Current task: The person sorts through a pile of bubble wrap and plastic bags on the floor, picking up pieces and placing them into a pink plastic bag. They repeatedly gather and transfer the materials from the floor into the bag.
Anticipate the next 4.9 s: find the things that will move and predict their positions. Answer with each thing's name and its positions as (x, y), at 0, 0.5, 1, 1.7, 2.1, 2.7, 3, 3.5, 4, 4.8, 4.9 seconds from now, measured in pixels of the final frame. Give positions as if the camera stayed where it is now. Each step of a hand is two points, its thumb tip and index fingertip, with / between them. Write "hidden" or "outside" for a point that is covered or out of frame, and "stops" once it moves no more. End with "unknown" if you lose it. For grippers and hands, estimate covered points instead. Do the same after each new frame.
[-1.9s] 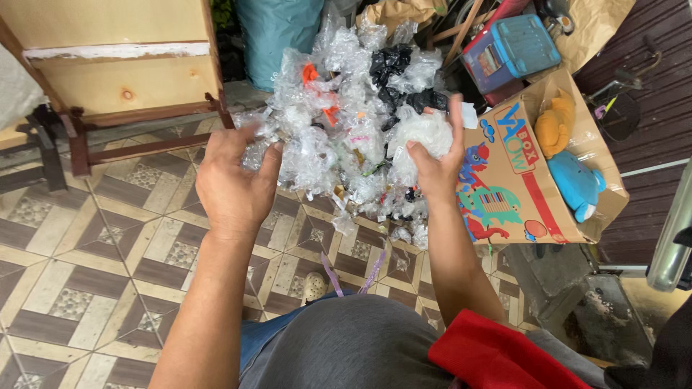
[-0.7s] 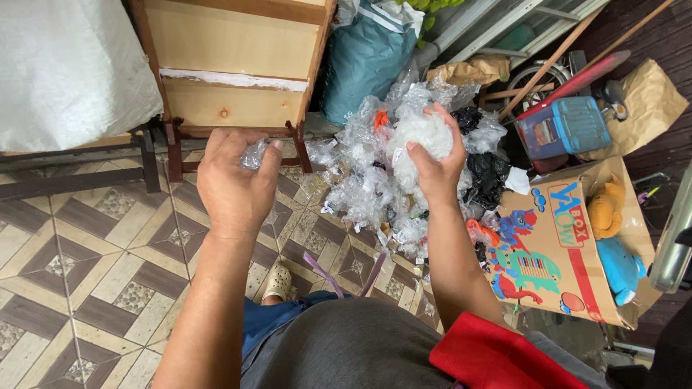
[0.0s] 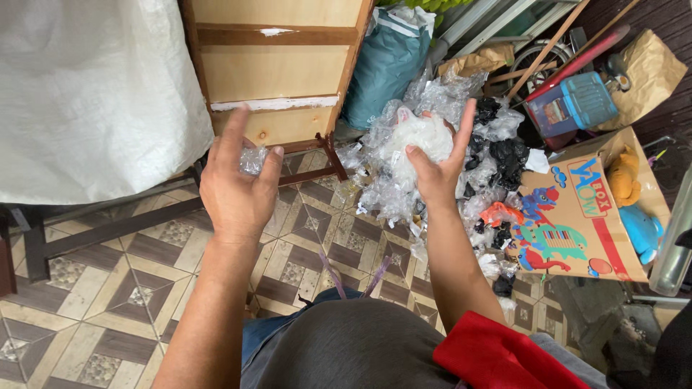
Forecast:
small clear plastic wad: (253, 161) (245, 168) (225, 178) (188, 190) (182, 199) (107, 272) outside outside hidden hidden hidden
white bubble wrap wad: (419, 144) (407, 146) (389, 141) (353, 147) (342, 149) (281, 146) (197, 141) (213, 141) (237, 157) outside outside
left hand: (278, 152)/(244, 108) (267, 156)/(252, 146) (249, 168)/(206, 134) (216, 185)/(160, 151) (211, 188)/(171, 165) (120, 239)/(76, 227) outside (51, 31)/outside (202, 105)/(204, 102) (47, 86)/outside outside
right hand: (410, 148)/(471, 105) (393, 149)/(429, 106) (383, 149)/(432, 100) (352, 153)/(397, 104) (341, 152)/(397, 98) (278, 153)/(292, 77) (227, 162)/(167, 84) (223, 144)/(210, 111) (234, 153)/(232, 134) (227, 27)/outside (136, 0)/outside

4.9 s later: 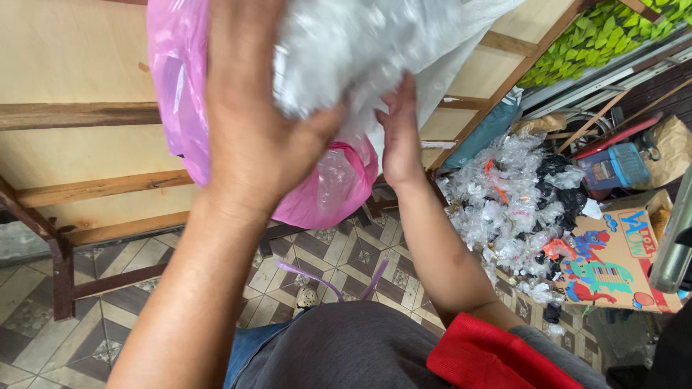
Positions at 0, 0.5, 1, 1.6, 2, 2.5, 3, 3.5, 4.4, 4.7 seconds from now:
white bubble wrap wad: (351, 52) (373, 72) (363, 83) (351, 96) (351, 96) (351, 96) (351, 96) (351, 96) hidden hidden
pink plastic bag: (276, 162) (285, 124) (290, 109) (299, 137) (283, 125) (284, 121) (272, 111) (315, 113) hidden hidden
left hand: (321, 111)/(288, 1) (368, 131)/(378, 74) (353, 150)/(352, 110) (287, 103)/(291, 99) (357, 153)/(361, 147) (377, 146)/(387, 137) (427, 173)/(432, 157) (419, 174)/(423, 154) (455, 172)/(455, 168) (477, 164)/(479, 160)
right hand: (412, 86)/(412, 54) (387, 123)/(400, 94) (381, 139)/(392, 117) (378, 148)/(396, 111) (379, 149)/(402, 114) (392, 150)/(414, 118) (423, 163)/(444, 140) (453, 195)/(478, 176) (501, 211)/(508, 201) (514, 216)/(519, 208)

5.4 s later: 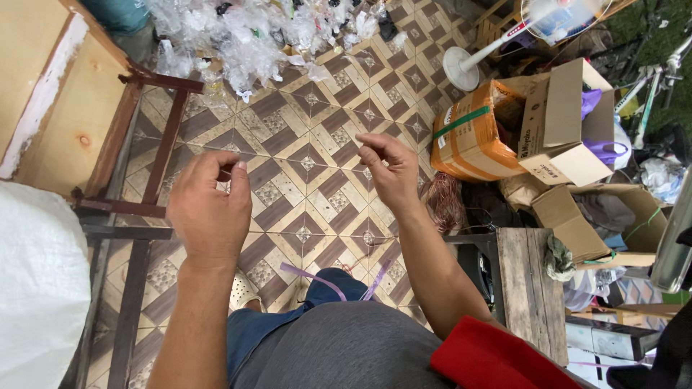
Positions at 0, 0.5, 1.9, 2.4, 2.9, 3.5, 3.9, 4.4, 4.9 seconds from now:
left hand: (242, 163)/(236, 155) (302, 90)/(291, 64) outside outside outside outside outside outside outside
right hand: (358, 149)/(358, 132) (399, 98)/(411, 70) (448, 9)/outside outside outside outside outside outside outside

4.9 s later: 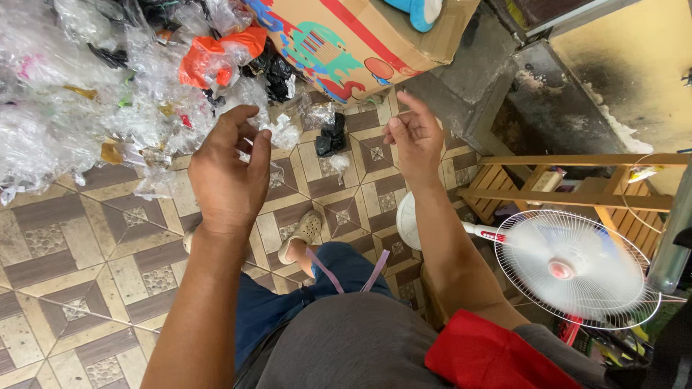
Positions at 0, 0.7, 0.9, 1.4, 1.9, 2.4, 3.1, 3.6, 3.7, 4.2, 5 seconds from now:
clear bubble wrap with white label: (281, 132) (281, 132) (281, 132) (284, 148) (267, 157) (206, 154) (223, 149) (222, 167) (229, 168) (232, 213) (253, 351)
crumpled clear plastic film: (338, 163) (338, 163) (338, 163) (338, 163) (338, 163) (352, 181) (361, 193) (307, 159) (306, 160) (286, 219) (302, 297)
small black plastic scrap: (331, 136) (331, 136) (331, 136) (331, 136) (331, 136) (326, 110) (343, 131) (326, 205) stops
left hand: (265, 134)/(252, 112) (256, 126)/(249, 124) (249, 132)/(240, 129) (222, 146)/(209, 134) (240, 150)/(222, 129) (252, 151)/(202, 99) (260, 158)/(213, 112) (253, 155)/(221, 122) (255, 157)/(220, 120) (259, 140)/(246, 127) (239, 159)/(248, 146)
right hand: (394, 121)/(399, 100) (374, 118)/(373, 100) (344, 129)/(349, 103) (314, 181)/(309, 121) (298, 148)/(294, 131) (317, 115)/(323, 93) (350, 157)/(385, 118) (310, 147)/(305, 117) (310, 125)/(294, 89) (294, 145)/(273, 90) (313, 246)/(322, 140)

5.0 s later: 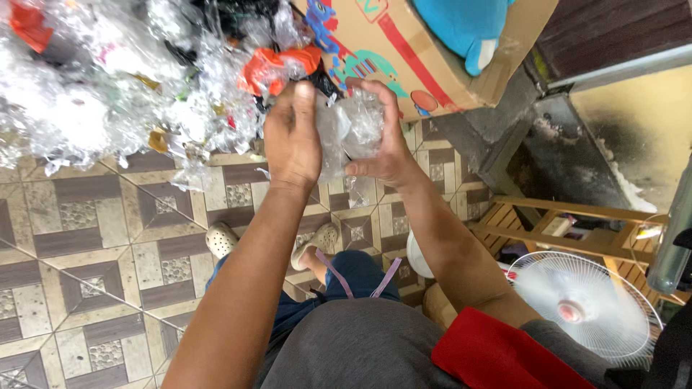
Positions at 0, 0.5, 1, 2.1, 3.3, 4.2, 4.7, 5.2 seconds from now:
clear bubble wrap with white label: (337, 130) (334, 137) (246, 167) outside outside outside outside outside
crumpled clear plastic film: (365, 124) outside outside hidden hidden hidden hidden hidden
left hand: (305, 84)/(310, 83) (302, 105)/(308, 92) (237, 162)/(207, 137) outside outside outside outside outside
right hand: (349, 169)/(368, 85) (356, 164)/(359, 102) (347, 162)/(365, 74) (204, 251)/(282, 123) (32, 368)/outside outside outside outside

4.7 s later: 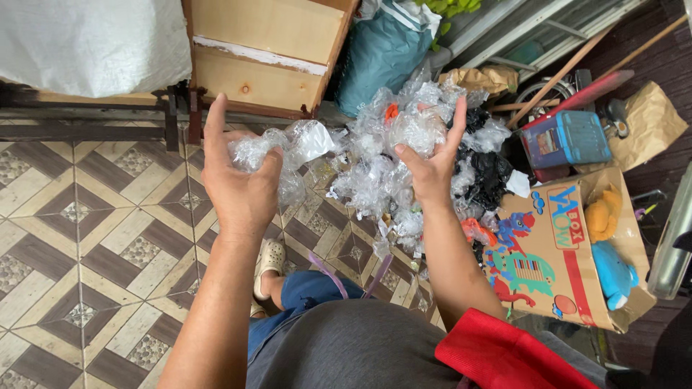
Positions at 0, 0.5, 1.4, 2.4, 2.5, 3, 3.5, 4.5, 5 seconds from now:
clear bubble wrap with white label: (276, 155) (264, 156) (208, 144) (190, 147) (187, 147) (106, 143) (24, 153) outside outside
crumpled clear plastic film: (417, 131) (409, 114) (367, 122) (346, 111) (336, 112) (292, 110) (216, 64) outside outside
left hand: (272, 153)/(223, 103) (260, 153)/(235, 128) (202, 146)/(162, 104) (183, 142)/(159, 124) (182, 143)/(157, 124) (98, 138)/(69, 119) (14, 148)/outside outside outside
right hand: (399, 150)/(452, 106) (392, 131)/(439, 74) (347, 138)/(401, 80) (327, 126)/(373, 77) (320, 127)/(357, 81) (275, 126)/(306, 84) (193, 82)/(256, 8) outside outside

